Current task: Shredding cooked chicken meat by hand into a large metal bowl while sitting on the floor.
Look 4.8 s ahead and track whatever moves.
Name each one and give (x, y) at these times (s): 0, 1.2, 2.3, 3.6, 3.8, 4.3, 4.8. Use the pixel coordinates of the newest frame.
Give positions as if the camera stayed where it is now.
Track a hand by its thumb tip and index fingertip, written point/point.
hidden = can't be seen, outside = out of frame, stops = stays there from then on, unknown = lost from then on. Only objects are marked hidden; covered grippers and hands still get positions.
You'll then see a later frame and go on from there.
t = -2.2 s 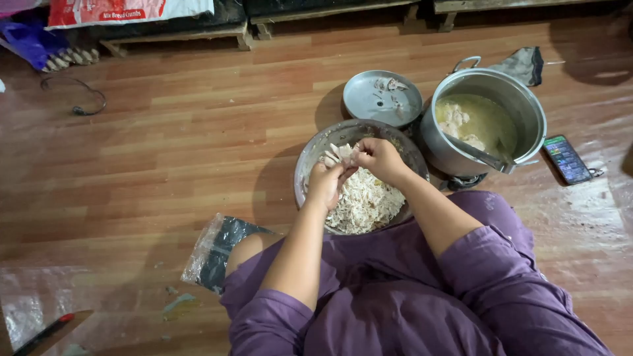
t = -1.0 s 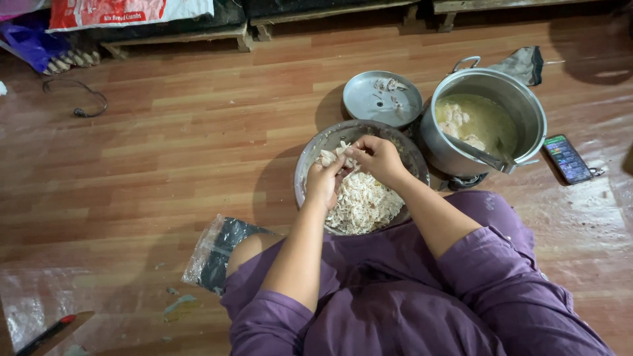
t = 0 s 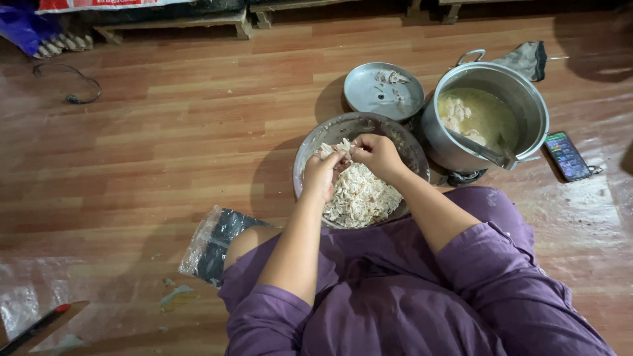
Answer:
left hand: (341, 153)/(335, 150) (336, 156)/(334, 148) (327, 155)/(323, 150) (345, 152)/(340, 144) (336, 151)/(332, 140) (347, 154)/(343, 137) (341, 147)/(342, 150)
right hand: (353, 153)/(354, 152) (362, 146)/(356, 148) (359, 149)/(357, 149) (345, 157)/(352, 142) (341, 161)/(343, 141) (353, 153)/(350, 143) (354, 151)/(353, 148)

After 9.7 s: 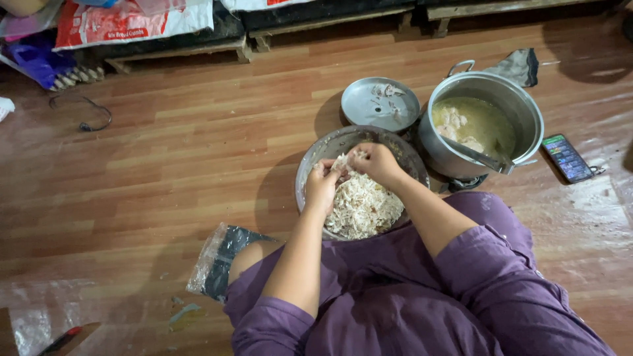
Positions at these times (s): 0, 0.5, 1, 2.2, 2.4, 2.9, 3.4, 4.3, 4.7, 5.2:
left hand: (339, 168)/(337, 164) (338, 164)/(339, 161) (341, 166)/(334, 159) (349, 172)/(343, 162) (347, 172)/(341, 166) (344, 164)/(339, 164) (339, 166)/(339, 164) (341, 167)/(341, 164) (343, 171)/(332, 162) (333, 156)/(330, 152)
right hand: (355, 163)/(349, 158) (359, 154)/(352, 153) (365, 152)/(358, 153) (350, 169)/(354, 160) (355, 157)/(357, 152) (351, 167)/(350, 162) (349, 170)/(348, 164) (356, 160)/(354, 159) (364, 151)/(362, 153) (385, 183)/(377, 164)

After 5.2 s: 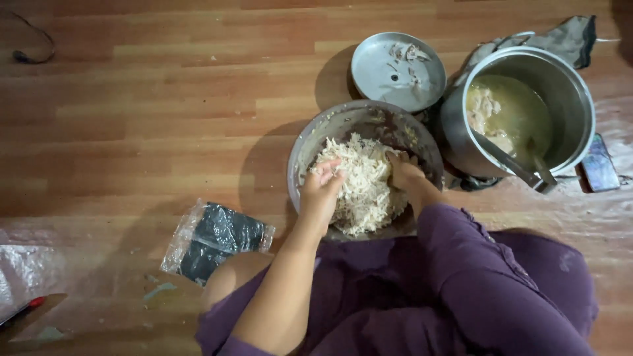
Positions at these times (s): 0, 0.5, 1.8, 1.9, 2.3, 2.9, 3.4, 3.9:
large cooked chicken breast: (392, 163) (392, 158) (356, 185) (356, 184) (355, 191) (340, 191) (332, 181) (337, 185)
left hand: (345, 172)/(340, 161) (334, 178)/(332, 169) (350, 159)/(326, 162) (343, 157)/(325, 161) (329, 161)/(333, 164) (311, 158)/(326, 159) (311, 153)/(313, 161) (313, 154)/(320, 161)
right hand: (395, 177)/(388, 152) (394, 170)/(401, 153) (350, 175)/(361, 146) (352, 172)/(360, 148) (375, 151)/(369, 139) (396, 171)/(413, 164) (350, 197)/(348, 176) (345, 183)/(340, 163)

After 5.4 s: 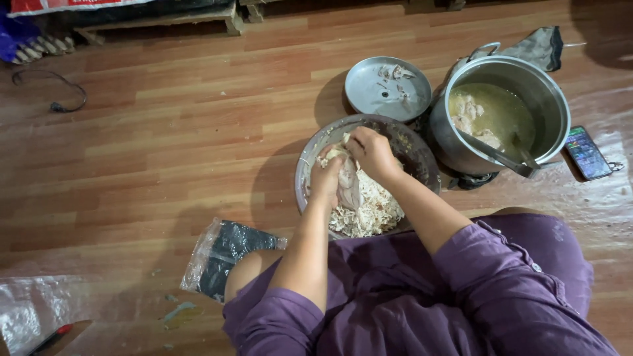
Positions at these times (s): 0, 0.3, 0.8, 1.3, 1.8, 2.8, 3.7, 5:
large cooked chicken breast: (344, 176) (338, 176) (333, 169) (336, 159) (345, 161) (381, 167) (328, 180) (330, 175)
left hand: (345, 158)/(335, 145) (346, 159)/(339, 146) (328, 149)/(318, 154) (315, 153)/(328, 150) (321, 149)/(333, 143) (326, 136)/(317, 138) (316, 150)/(309, 158) (306, 150)/(308, 160)
right hand: (347, 143)/(350, 144) (359, 129)/(354, 132) (388, 126)/(382, 125) (430, 34)/(421, 50) (387, 103)/(374, 109) (363, 171)/(360, 143) (358, 171)/(359, 168) (384, 159)/(380, 154)

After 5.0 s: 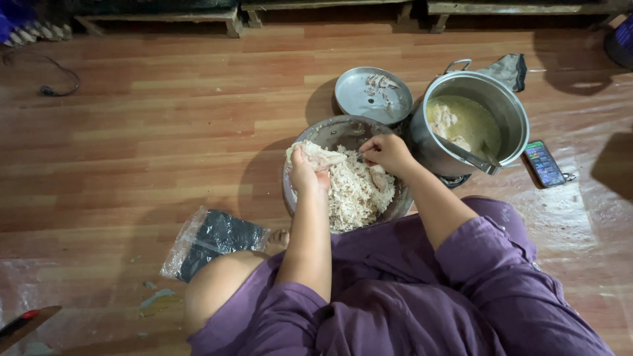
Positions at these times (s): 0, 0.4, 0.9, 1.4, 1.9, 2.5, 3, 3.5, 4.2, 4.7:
large cooked chicken breast: (318, 156) (310, 148) (302, 138) (363, 128) (361, 161) (389, 181) stops
strip of cooked chicken: hidden hidden hidden hidden (319, 152) (323, 153) (334, 160) (338, 157) (332, 159) (337, 160)
left hand: (294, 144)/(295, 155) (285, 142)/(297, 143) (300, 128)/(307, 131) (339, 134)/(339, 134) (306, 138)/(306, 144) (315, 139)/(307, 138) (330, 143)/(332, 152) (336, 158)/(340, 162) (324, 144)/(326, 155) (343, 165)/(346, 157)
right hand: (367, 156)/(363, 151) (380, 70)/(382, 65) (336, 156)/(333, 130) (370, 137)/(367, 125) (357, 175)/(364, 158) (345, 167)/(334, 165) (348, 163)/(344, 155) (347, 157)/(349, 155) (350, 171)/(343, 155) (352, 156)/(347, 161)

